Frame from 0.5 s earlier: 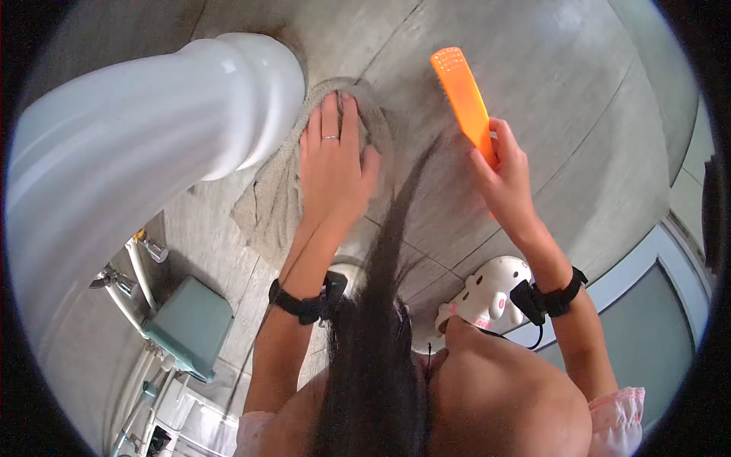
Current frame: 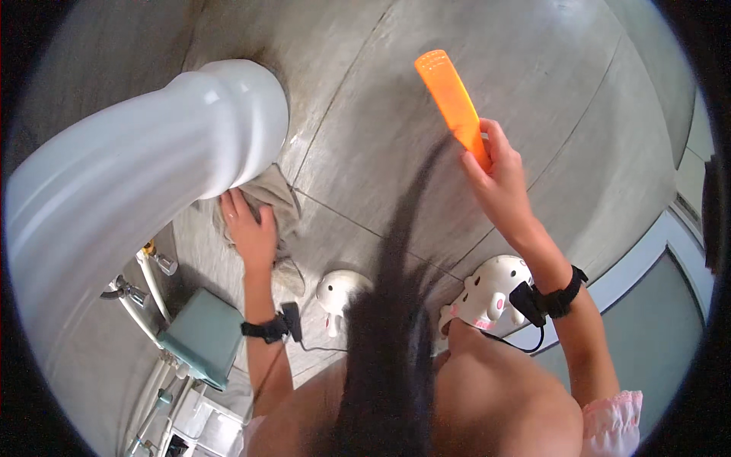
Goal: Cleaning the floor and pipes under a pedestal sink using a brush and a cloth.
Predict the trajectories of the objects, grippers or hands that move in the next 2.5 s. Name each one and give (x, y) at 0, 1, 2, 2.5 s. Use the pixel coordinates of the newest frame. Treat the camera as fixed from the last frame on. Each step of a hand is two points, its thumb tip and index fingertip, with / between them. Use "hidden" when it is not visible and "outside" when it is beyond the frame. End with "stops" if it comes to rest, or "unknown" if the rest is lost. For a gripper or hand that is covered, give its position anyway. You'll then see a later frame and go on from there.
orange scrub brush: (453, 107) (445, 114) (453, 106) (429, 104)
gray cleaning cloth: (265, 219) (322, 101) (254, 211) (259, 213)
left hand: (267, 208)/(237, 185) (357, 68)/(312, 41) (245, 185)/(224, 167) (287, 214)/(266, 189)
right hand: (465, 151)/(475, 130) (459, 155)/(471, 132) (461, 152)/(480, 107) (446, 155)/(457, 105)

